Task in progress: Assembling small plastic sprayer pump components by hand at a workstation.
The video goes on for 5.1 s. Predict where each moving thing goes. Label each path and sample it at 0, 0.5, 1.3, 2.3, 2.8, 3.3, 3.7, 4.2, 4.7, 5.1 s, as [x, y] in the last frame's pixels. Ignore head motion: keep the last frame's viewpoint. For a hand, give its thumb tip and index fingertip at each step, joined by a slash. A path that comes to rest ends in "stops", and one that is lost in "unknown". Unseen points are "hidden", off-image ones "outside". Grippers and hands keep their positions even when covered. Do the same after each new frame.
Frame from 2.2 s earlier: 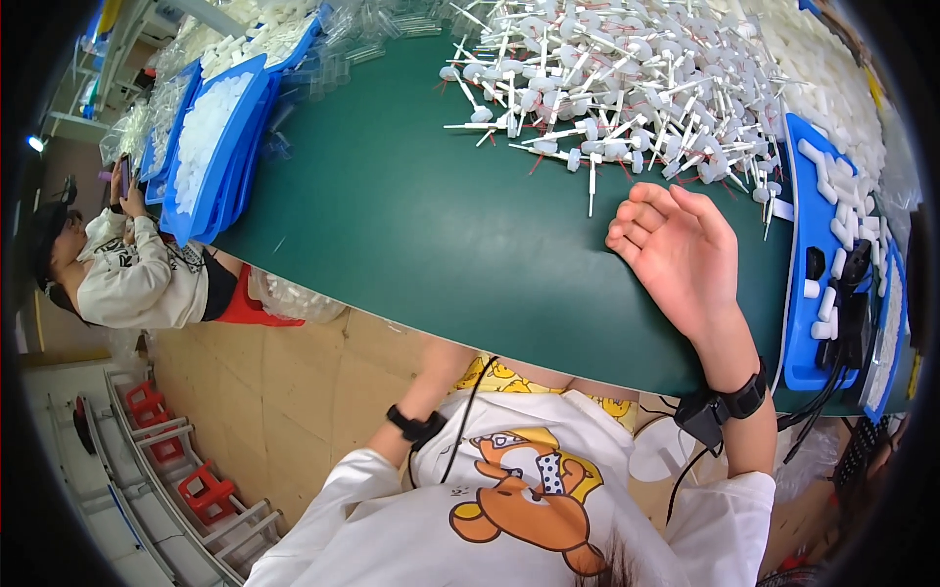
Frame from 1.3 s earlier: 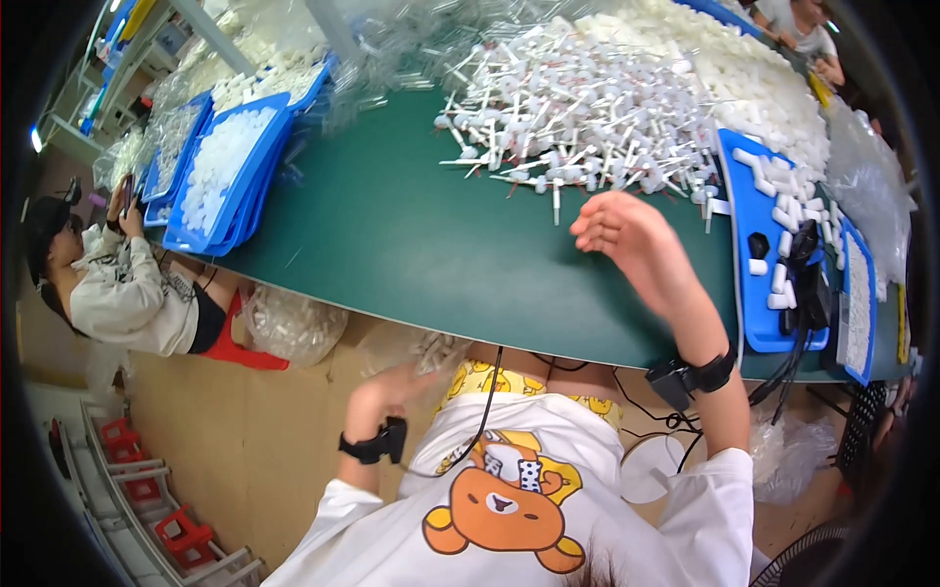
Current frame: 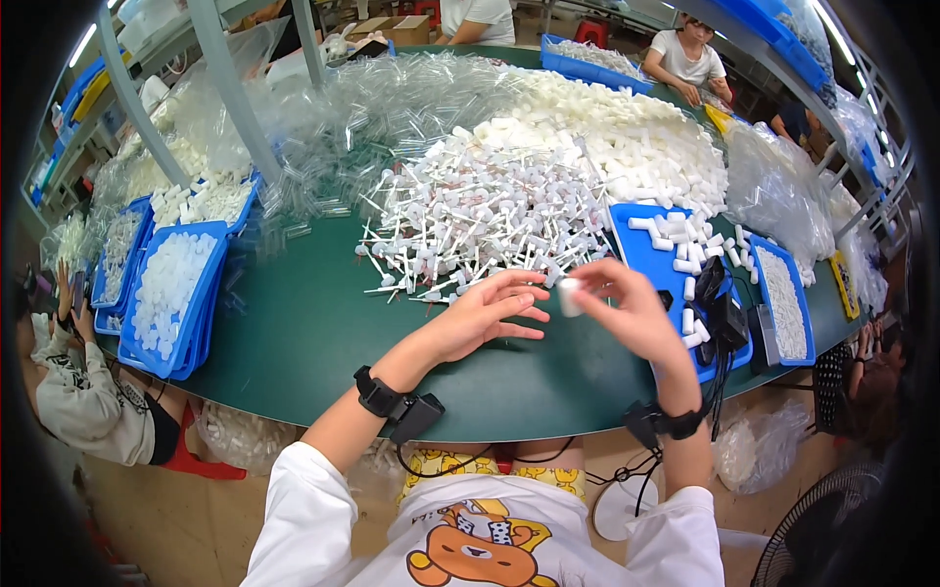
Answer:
white cylindrical insert: [570, 298] [521, 286] [513, 286] [515, 288] [509, 284] [504, 277] [509, 279] [519, 300] [523, 309] [523, 309]
translucent cap with white stem and red wire: hidden hidden hidden hidden [553, 242] [534, 268] [514, 282] [520, 294] stops
left hand: [530, 297]/[545, 287] [519, 292]/[522, 278] [512, 290]/[517, 267] [514, 294]/[518, 269] [508, 288]/[516, 264] [502, 281]/[505, 254] [507, 282]/[510, 261] [514, 291]/[523, 277] [517, 304]/[525, 291] [520, 312]/[528, 294]
right hand: [581, 294]/[578, 278] [545, 255]/[535, 238] [538, 254]/[525, 247] [528, 260]/[529, 226] [559, 245]/[561, 231] [542, 268]/[529, 245] [524, 280]/[514, 261] [524, 284]/[518, 275] [527, 298]/[528, 287] [529, 283]/[528, 283]

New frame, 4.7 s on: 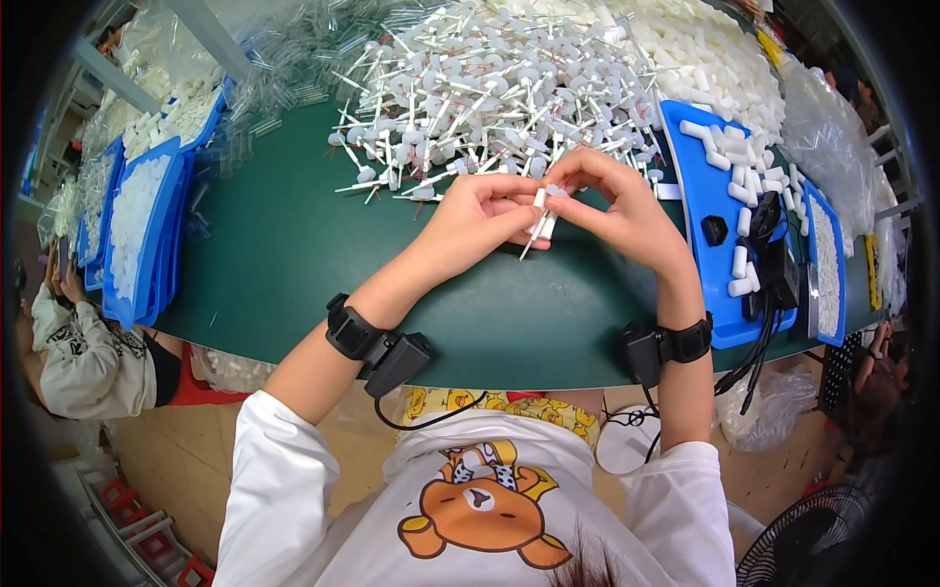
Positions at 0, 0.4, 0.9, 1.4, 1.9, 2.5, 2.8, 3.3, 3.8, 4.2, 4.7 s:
white cylindrical insert: [545, 216] [545, 216] [543, 211] [547, 214] [542, 210] [548, 202] [553, 190] [572, 158] [576, 157] [576, 160] [589, 176]
translucent cap with white stem and red wire: [548, 207] [546, 203] [544, 198] [549, 199] [543, 195] [553, 181] [555, 176] [577, 144] [579, 145] [588, 153] [607, 169]
clear plastic tube housing: hidden hidden hidden hidden hidden hidden hidden hidden [326, 90] [297, 109] [538, 187]
left hand: [536, 209]/[549, 192] [541, 221]/[552, 197] [537, 211]/[534, 186] [543, 221]/[536, 193] [539, 214]/[532, 190] [534, 201]/[535, 191] [515, 171]/[529, 170] [316, 83]/[313, 71] [322, 105]/[325, 86] [313, 119]/[310, 104] [536, 193]/[547, 184]
right hand: [552, 203]/[554, 188] [555, 182]/[553, 182] [553, 184]/[544, 172] [551, 183]/[552, 181] [554, 184]/[547, 179] [556, 200]/[540, 166] [539, 209]/[536, 190] [561, 169]/[560, 162] [557, 170]/[556, 159] [562, 175]/[553, 153] [572, 192]/[571, 166]

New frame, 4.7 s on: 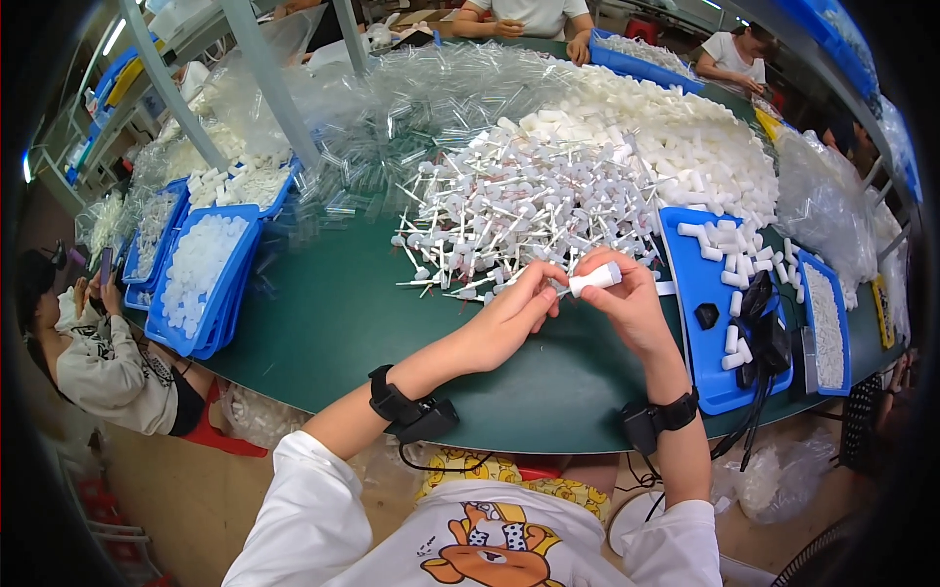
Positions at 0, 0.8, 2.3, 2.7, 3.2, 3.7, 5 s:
white cylindrical insert: [593, 280] [563, 305] [543, 310] [540, 316] [536, 320] [529, 319] [539, 309]
translucent cap with white stem and red wire: [607, 274] [577, 300] [550, 294] [543, 298] [544, 304] [534, 303] [544, 299]
clear plastic tube housing: [555, 291] [543, 311] [537, 324] [536, 330] [533, 329] [526, 325] [536, 314]
left hand: [554, 295]/[563, 287] [557, 328]/[550, 311] [539, 295]/[557, 319] [533, 298]/[567, 316] [540, 297]/[564, 316] [531, 289]/[548, 308] [551, 311]/[557, 303]
right hand: [581, 294]/[580, 273] [558, 319]/[558, 294] [558, 302]/[559, 282] [553, 308]/[557, 290] [553, 311]/[555, 298] [548, 310]/[552, 304] [572, 286]/[549, 273]

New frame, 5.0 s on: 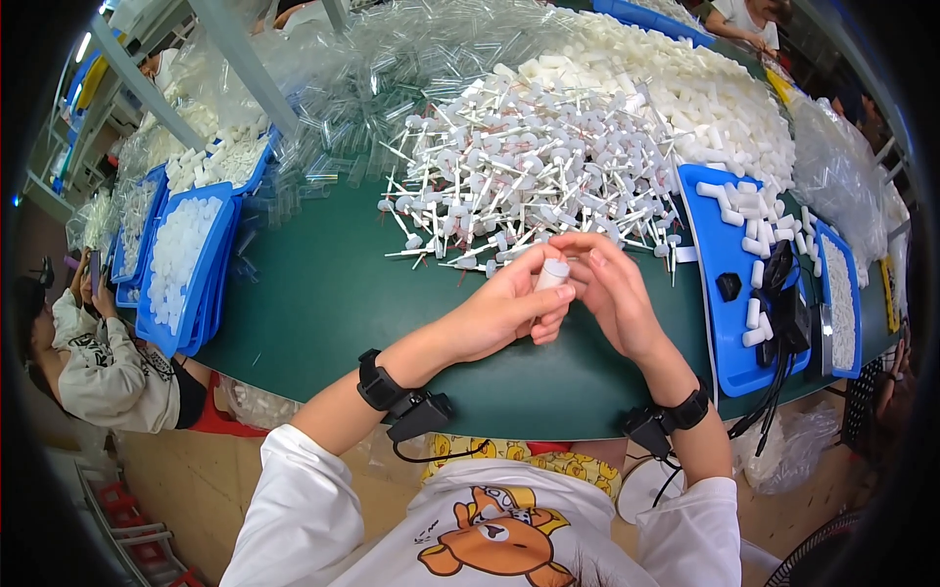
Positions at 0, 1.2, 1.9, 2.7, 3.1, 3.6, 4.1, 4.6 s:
white cylindrical insert: [549, 282] [547, 331] [549, 316] [559, 307] [544, 322] [467, 390] hidden hidden
translucent cap with white stem and red wire: [555, 270] [549, 327] [551, 311] [563, 294] [550, 311] [478, 380] hidden hidden
clear plastic tube housing: [546, 288] hidden hidden [556, 312] [541, 327] [459, 399] hidden hidden
left hand: [564, 285]/[570, 275] [584, 356]/[563, 361] [589, 343]/[584, 345] [576, 307]/[577, 314] [547, 272]/[549, 328] [398, 317]/[479, 407] [378, 422]/[370, 417] [425, 450]/[426, 437]
right hand: [588, 255]/[560, 239] [527, 347]/[503, 307] [530, 329]/[506, 304] [561, 274]/[507, 297] [543, 286]/[545, 321] [602, 235]/[529, 262] [568, 265]/[517, 287] [547, 279]/[522, 284]

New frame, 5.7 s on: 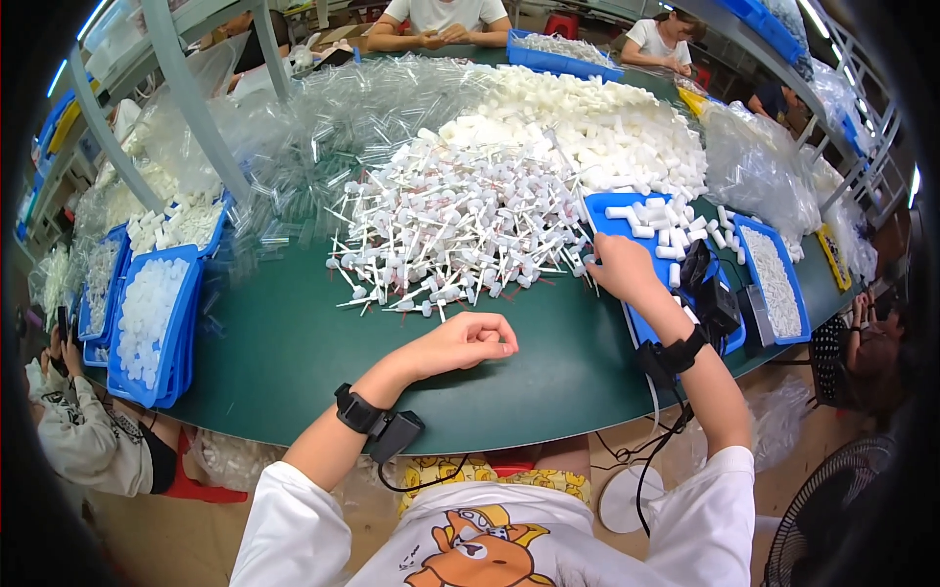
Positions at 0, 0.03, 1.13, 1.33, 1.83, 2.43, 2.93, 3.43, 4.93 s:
translucent cap with white stem and red wire: [590, 264] [590, 264] [643, 224] [562, 280] [519, 274] [518, 270] [519, 283] [520, 273] [496, 295]
white cylindrical insert: hidden hidden hidden [564, 259] [489, 296] [490, 302] [485, 301] [490, 303] [495, 313]
left hand: [510, 350]/[512, 354] [510, 351]/[512, 354] [515, 356]/[521, 359] [493, 308]/[523, 314] [489, 302]/[495, 276] [487, 308]/[496, 274] [483, 298]/[493, 277] [485, 302]/[496, 280] [490, 309]/[498, 294]
right hand: [589, 267]/[600, 256] [589, 268]/[599, 255] [643, 215]/[652, 218] [568, 258]/[570, 254] [517, 265]/[509, 261] [528, 266]/[507, 256] [523, 276]/[503, 265] [533, 264]/[505, 254] [497, 302]/[497, 281]

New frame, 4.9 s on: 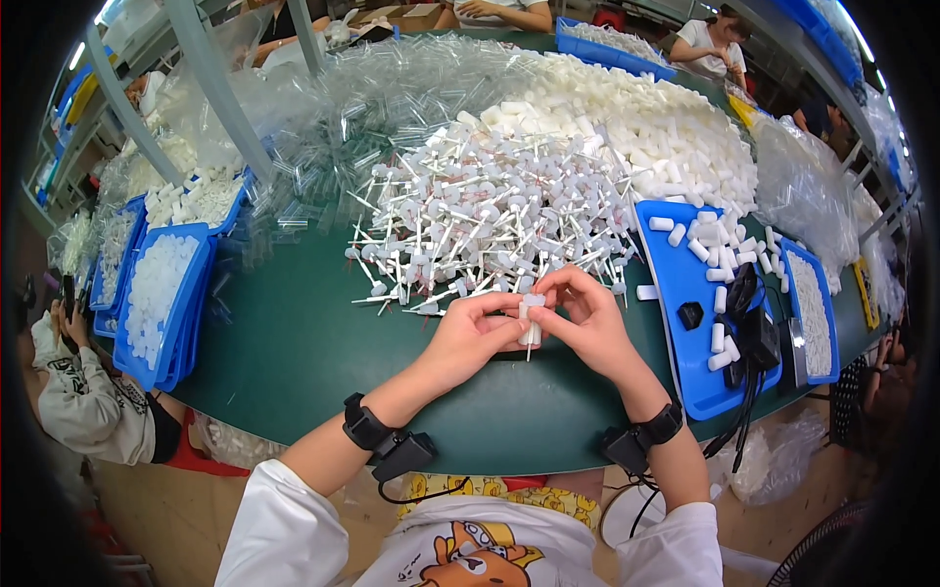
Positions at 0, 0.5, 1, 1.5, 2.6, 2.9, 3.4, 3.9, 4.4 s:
translucent cap with white stem and red wire: [533, 310] [527, 316] [529, 319] [541, 306] [552, 290] [557, 298] [572, 280] [581, 283] [583, 282]
white cylindrical insert: [529, 326] [526, 331] [527, 332] [524, 312] [547, 305] [552, 313] [568, 294] stops
clear plastic tube housing: hidden hidden hidden hidden [318, 185] [357, 192] [536, 331] [528, 331] [541, 318]
left hand: [524, 322]/[534, 305] [521, 327]/[520, 305] [526, 328]/[519, 312] [528, 321]/[522, 302] [336, 213]/[323, 195] [361, 214]/[367, 189] [540, 334]/[541, 336] [535, 309]/[544, 326] [545, 302]/[547, 325]
right hand: [533, 315]/[535, 291] [538, 309]/[525, 294] [536, 314]/[534, 304] [532, 346]/[529, 304] [554, 310]/[532, 290] [565, 314]/[537, 293] [581, 299]/[557, 278] [572, 306]/[562, 285] [568, 306]/[562, 287]

